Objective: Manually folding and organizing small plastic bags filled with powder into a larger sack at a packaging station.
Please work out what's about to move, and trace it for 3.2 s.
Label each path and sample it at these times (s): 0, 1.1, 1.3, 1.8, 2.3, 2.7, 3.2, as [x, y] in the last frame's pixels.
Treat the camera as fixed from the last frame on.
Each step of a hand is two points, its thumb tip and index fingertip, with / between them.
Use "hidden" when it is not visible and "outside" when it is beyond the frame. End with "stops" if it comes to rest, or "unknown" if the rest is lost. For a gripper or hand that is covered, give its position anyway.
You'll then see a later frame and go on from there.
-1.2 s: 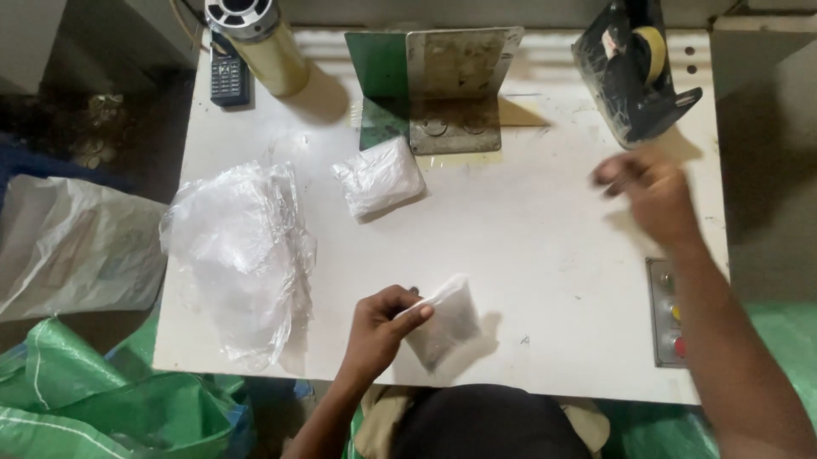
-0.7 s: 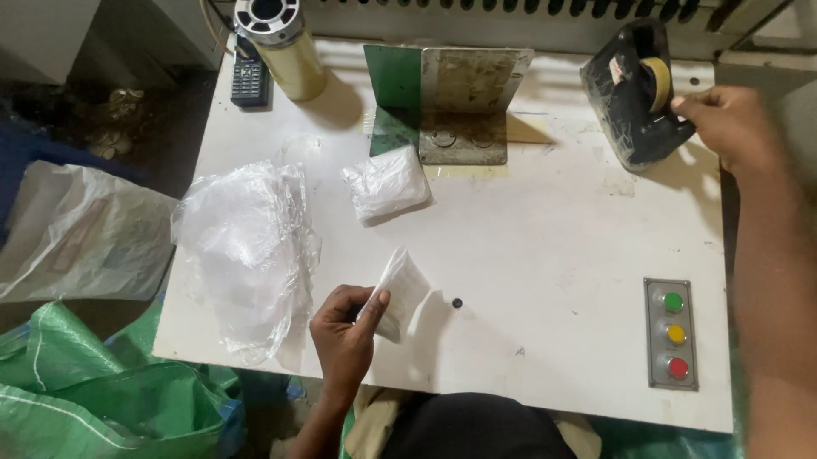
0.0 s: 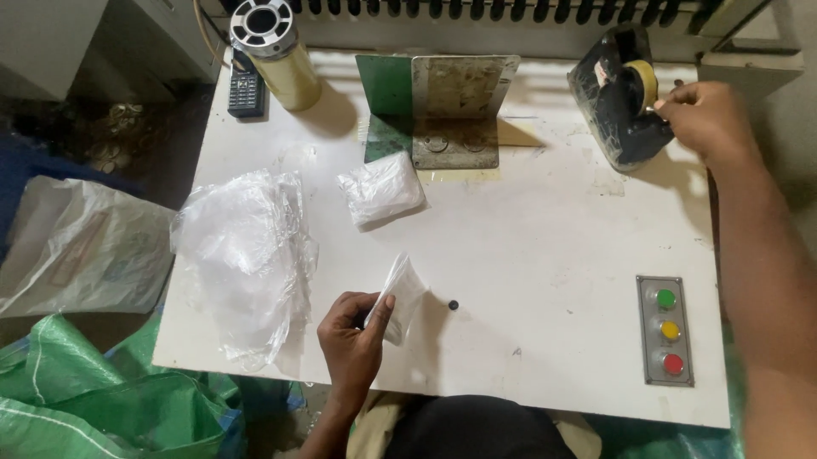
small folded plastic bag: [400, 297] [409, 295] [404, 287] [441, 288] [500, 331] [503, 344] [466, 295]
stack of folded white plastic bags: [383, 190] [383, 190] [383, 190] [383, 190] [383, 190] [390, 185] [444, 284]
left hand: [391, 298]/[389, 300] [398, 296]/[394, 297] [404, 297]/[396, 294] [463, 306]/[460, 309] [496, 366]/[495, 350] [392, 204]/[378, 163] [443, 273]/[445, 277]
right hand: [658, 104]/[662, 108] [669, 145]/[674, 143] [684, 148]/[686, 151] [469, 298]/[477, 305] [526, 295]/[494, 298] [507, 339]/[507, 322] [453, 315]/[461, 272]

